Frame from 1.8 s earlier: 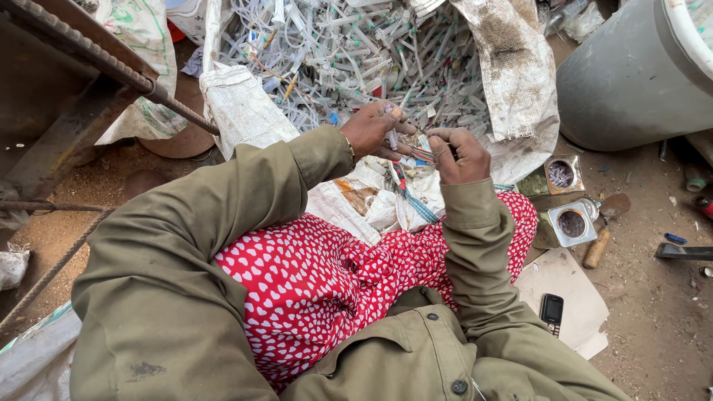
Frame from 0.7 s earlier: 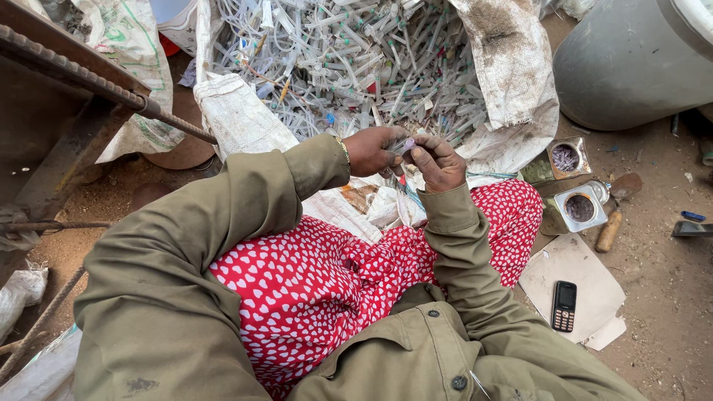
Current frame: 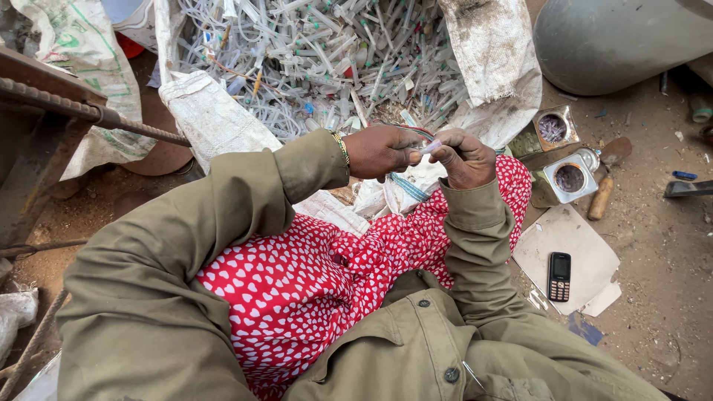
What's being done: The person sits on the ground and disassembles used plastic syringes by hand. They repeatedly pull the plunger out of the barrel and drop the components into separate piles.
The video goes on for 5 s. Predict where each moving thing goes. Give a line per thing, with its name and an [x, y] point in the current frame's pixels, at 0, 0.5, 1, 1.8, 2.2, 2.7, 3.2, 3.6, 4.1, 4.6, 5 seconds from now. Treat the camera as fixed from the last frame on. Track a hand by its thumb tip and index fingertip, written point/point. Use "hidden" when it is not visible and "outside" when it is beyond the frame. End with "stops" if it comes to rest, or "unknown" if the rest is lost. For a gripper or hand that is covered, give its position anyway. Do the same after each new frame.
small clear syringe with purple hub: [424, 148] [398, 157] [421, 151] [372, 134] [383, 128] [382, 154] [384, 157] [373, 157] [379, 157] [385, 159] [388, 168]
left hand: [420, 158]/[414, 162] [390, 166]/[377, 174] [413, 166]/[401, 162] [370, 142]/[362, 151] [384, 137]/[386, 139] [379, 169]/[382, 153] [377, 166]/[382, 157] [368, 171]/[371, 157] [372, 171]/[372, 164] [377, 166]/[367, 175] [383, 180]/[374, 180]
right hand: [435, 150]/[434, 142] [614, 173]/[620, 166] [446, 159]/[444, 149] [639, 169]/[638, 170] [574, 176]/[583, 177] [391, 158]/[385, 151] [405, 154]/[397, 149] [388, 156]/[381, 154] [394, 156]/[390, 156] [401, 157]/[395, 153] [404, 151]/[397, 157]

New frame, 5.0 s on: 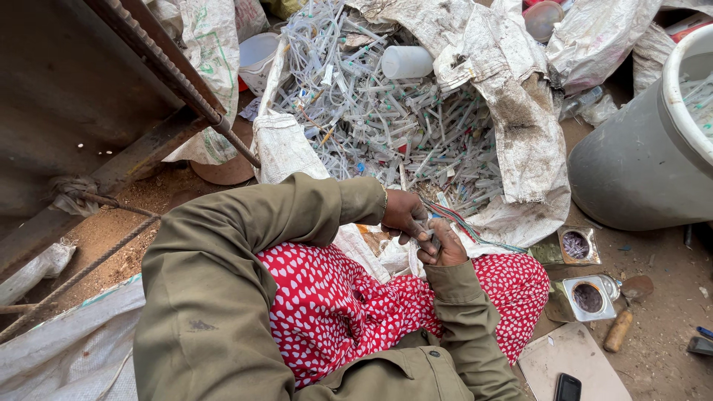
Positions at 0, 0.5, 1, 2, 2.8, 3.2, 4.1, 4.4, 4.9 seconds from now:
small clear syringe with purple hub: [428, 232] [418, 225] [427, 223] [431, 216] [638, 327] [664, 257] hidden hidden hidden
clear syringe with green tip: hidden hidden hidden hidden hidden hidden [431, 167] [432, 174] [414, 210]
left hand: [424, 239]/[415, 238] [414, 241]/[417, 224] [421, 223]/[401, 229] [432, 214]/[424, 228] [414, 224]/[405, 227] [418, 221]/[408, 222] [392, 218]/[391, 219] [386, 215]/[388, 214] [426, 176]/[430, 176]
right hand: [444, 222]/[436, 226] [428, 229]/[424, 226] [447, 225]/[441, 225] [438, 223]/[436, 224] [653, 299]/[648, 299] [631, 241]/[634, 239] [417, 186]/[419, 169] [420, 196]/[424, 190] [415, 233]/[402, 218]

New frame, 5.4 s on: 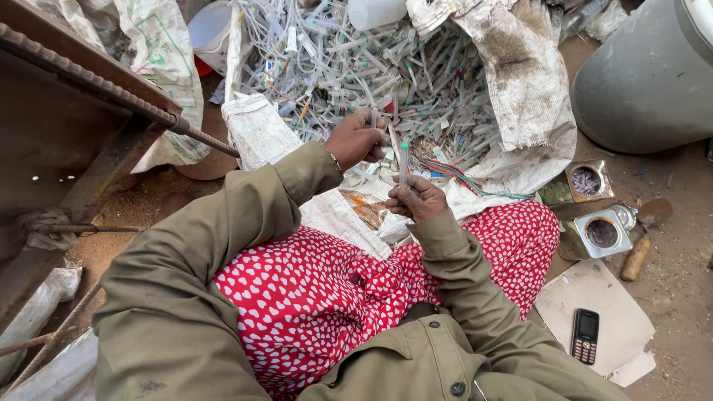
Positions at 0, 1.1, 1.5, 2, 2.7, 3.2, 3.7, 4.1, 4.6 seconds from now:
clear syringe with green tip: [403, 167] [433, 176] [449, 178] hidden hidden hidden hidden hidden hidden
left hand: [388, 132]/[386, 131] [405, 187]/[414, 160] [413, 187]/[407, 200] [401, 164]/[399, 178] [426, 212]/[420, 220] [380, 190]/[376, 192] [383, 197]/[384, 195] [382, 195]/[380, 193] [379, 192]/[378, 192]
right hand: [401, 191]/[396, 182] [423, 180]/[418, 179] [436, 180]/[431, 180] [681, 120]/[693, 119] [443, 215]/[443, 210] [639, 203]/[648, 202] [429, 134]/[429, 114] [422, 126]/[412, 107] [418, 136]/[413, 130]

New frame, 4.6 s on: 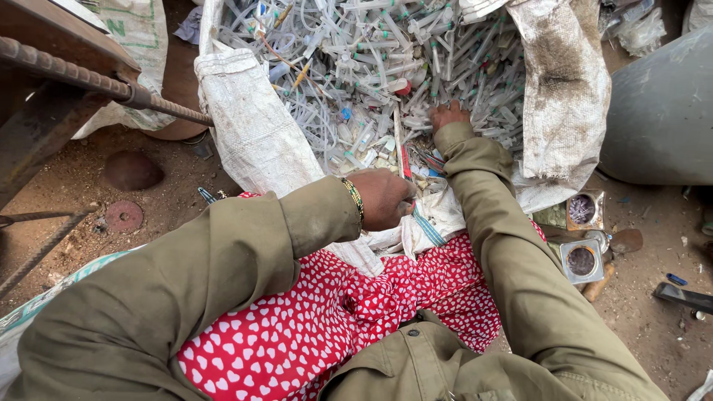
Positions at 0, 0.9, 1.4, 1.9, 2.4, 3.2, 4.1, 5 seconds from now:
bunch of clear syringes: hidden [428, 167] [431, 195] [415, 190] [436, 183] [420, 183] [420, 206] [420, 208]
clear syringe with green tip: hidden hidden [476, 187] [506, 198] [482, 227] [535, 235] [650, 338] outside
left hand: [408, 209]/[404, 205] [448, 181]/[446, 176] [451, 212]/[446, 208] [450, 191]/[439, 198] [440, 201]/[434, 192] [446, 197]/[433, 203] [452, 207]/[434, 216] [452, 214]/[445, 216]
right hand: [437, 118]/[433, 110] [397, 207]/[429, 170] [514, 175]/[498, 164] [554, 199]/[540, 187] [460, 220]/[471, 211] [504, 214]/[503, 206] [640, 306]/[634, 300] outside

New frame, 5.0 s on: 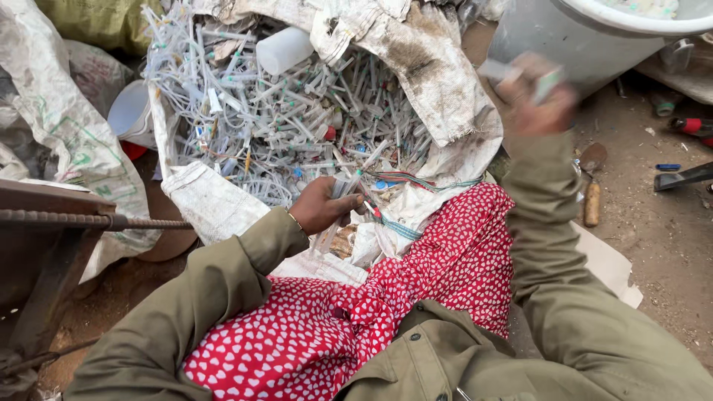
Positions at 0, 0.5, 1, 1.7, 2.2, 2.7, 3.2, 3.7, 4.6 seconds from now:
bunch of clear syringes: [336, 206] [361, 192] [362, 193] [347, 194] [349, 203] [336, 195] [349, 222] [333, 216] [348, 192]
clear syringe with green tip: [545, 86] [419, 174] [428, 170] [409, 187] [423, 188] [451, 188] [460, 211] [572, 209] [420, 150]
clear syringe with green tip: hidden [374, 188] [375, 184] [368, 182] [375, 175] [352, 165] [369, 198] [353, 190] [382, 159]
left hand: [361, 199]/[361, 204] [378, 209]/[370, 214] [375, 203]/[360, 216] [370, 204]/[353, 214] [380, 195]/[370, 209] [361, 186]/[351, 200] [375, 215]/[359, 232] [358, 210]/[357, 216] [366, 193]/[369, 198]
right hand: [507, 76]/[511, 70] [393, 178]/[386, 165] [398, 164]/[397, 161] [381, 194]/[381, 189] [393, 191]/[389, 188] [430, 190]/[431, 189] [430, 209]/[430, 203] [558, 194]/[552, 196] [396, 150]/[390, 150]

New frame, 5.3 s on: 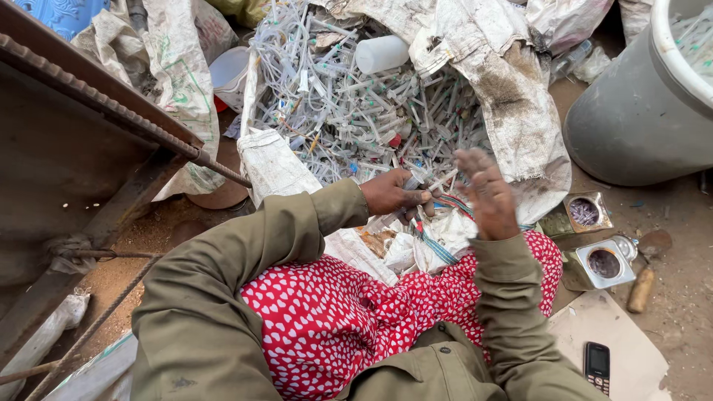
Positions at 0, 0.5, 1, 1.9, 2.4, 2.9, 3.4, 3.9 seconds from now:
bunch of clear syringes: [413, 186] [421, 191] [415, 195] [410, 191] [425, 192] [410, 199] [413, 193] [411, 224]
left hand: [429, 195]/[430, 205] [432, 207]/[422, 214] [430, 210]/[421, 218] [431, 201]/[421, 207] [443, 208]/[429, 216] [426, 216]/[419, 218] [430, 215]/[426, 210] [432, 186]/[429, 182]
right hand: [483, 168]/[475, 147] [470, 181]/[466, 178] [439, 200]/[432, 196] [478, 191]/[466, 182] [472, 192]/[463, 182] [436, 219]/[430, 211] [653, 274]/[654, 270] [433, 214]/[423, 206]

